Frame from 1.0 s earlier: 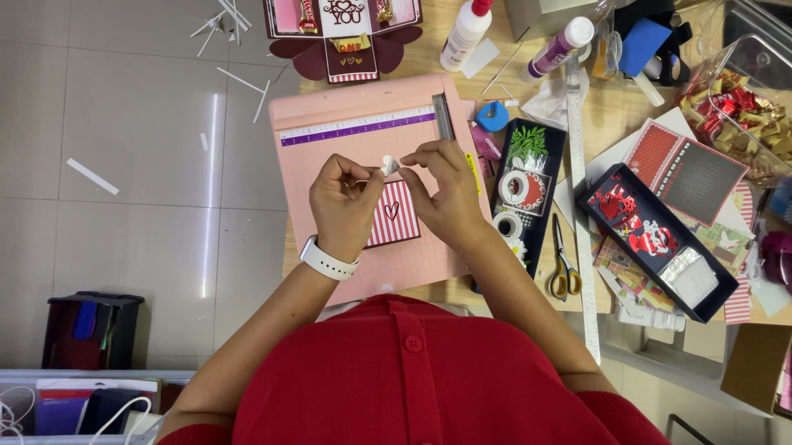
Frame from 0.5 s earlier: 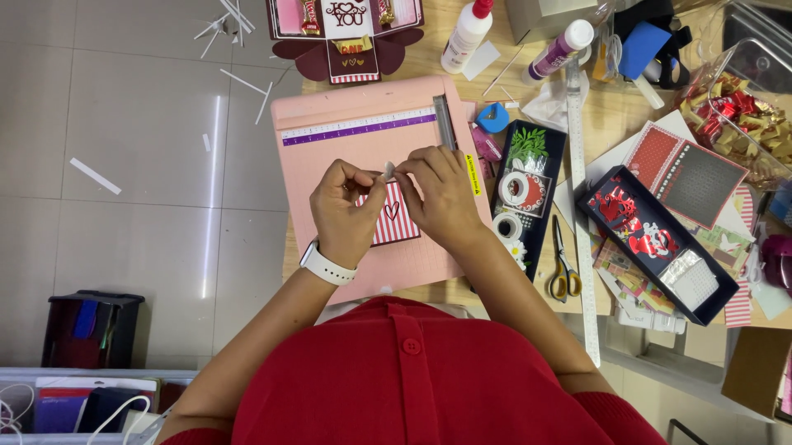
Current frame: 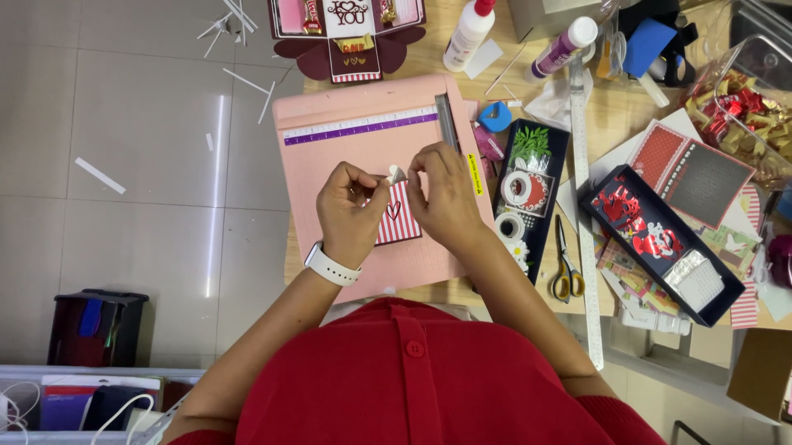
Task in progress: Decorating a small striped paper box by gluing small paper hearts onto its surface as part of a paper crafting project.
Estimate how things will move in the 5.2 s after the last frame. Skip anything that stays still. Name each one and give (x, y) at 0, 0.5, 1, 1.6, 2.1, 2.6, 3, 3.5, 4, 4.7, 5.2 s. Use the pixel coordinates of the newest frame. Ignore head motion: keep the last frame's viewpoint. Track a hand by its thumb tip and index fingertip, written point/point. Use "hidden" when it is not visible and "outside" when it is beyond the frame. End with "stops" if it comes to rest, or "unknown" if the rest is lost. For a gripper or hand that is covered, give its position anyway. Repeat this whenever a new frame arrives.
small paper heart, shiny red with white back: (395, 174) (399, 170) (405, 165) (409, 160) (394, 164) (389, 157) (401, 155) (396, 159) (398, 159) (393, 153) (372, 181)
left hand: (386, 183)/(372, 187) (391, 177)/(377, 181) (398, 172)/(388, 177) (399, 168)/(385, 170) (386, 169)/(370, 174) (380, 164)/(367, 167) (392, 161)/(378, 165) (388, 166)/(375, 169) (389, 166)/(376, 168) (383, 162)/(367, 165) (366, 187)/(349, 188)
right hand: (413, 171)/(414, 172) (418, 169)/(419, 165) (413, 166)/(415, 166) (446, 156)/(448, 157) (546, 113)/(552, 103) (546, 103)/(550, 110) (551, 90)/(555, 103) (570, 94)/(573, 84) (575, 92)/(584, 72) (553, 106)/(561, 112) (439, 180)/(443, 182)

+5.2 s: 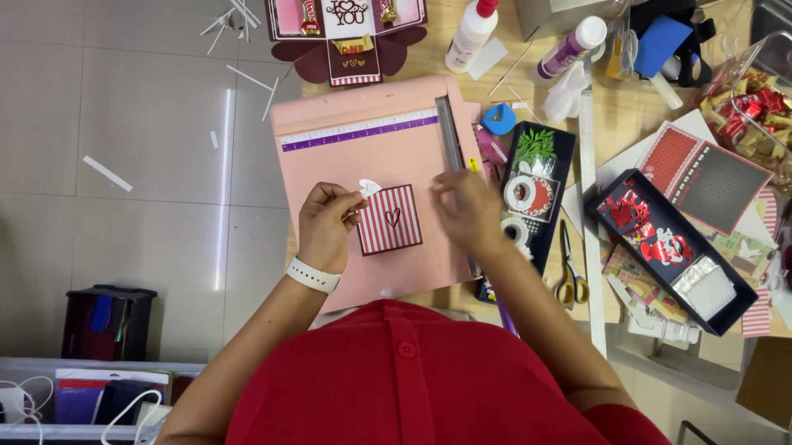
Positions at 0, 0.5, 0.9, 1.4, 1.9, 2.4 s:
small paper heart, shiny red with white back: (369, 188) (373, 221) (387, 206) (389, 209) (384, 190) (382, 185)
left hand: (362, 194)/(345, 195) (366, 223)/(357, 216) (368, 218)/(366, 213) (377, 212)/(375, 211) (373, 194)/(371, 196) (370, 191)/(371, 190)
right hand: (437, 186)/(441, 189) (387, 223)/(392, 234) (395, 218)/(418, 211) (396, 220)/(417, 208) (572, 89)/(579, 91) (569, 69)/(576, 79)

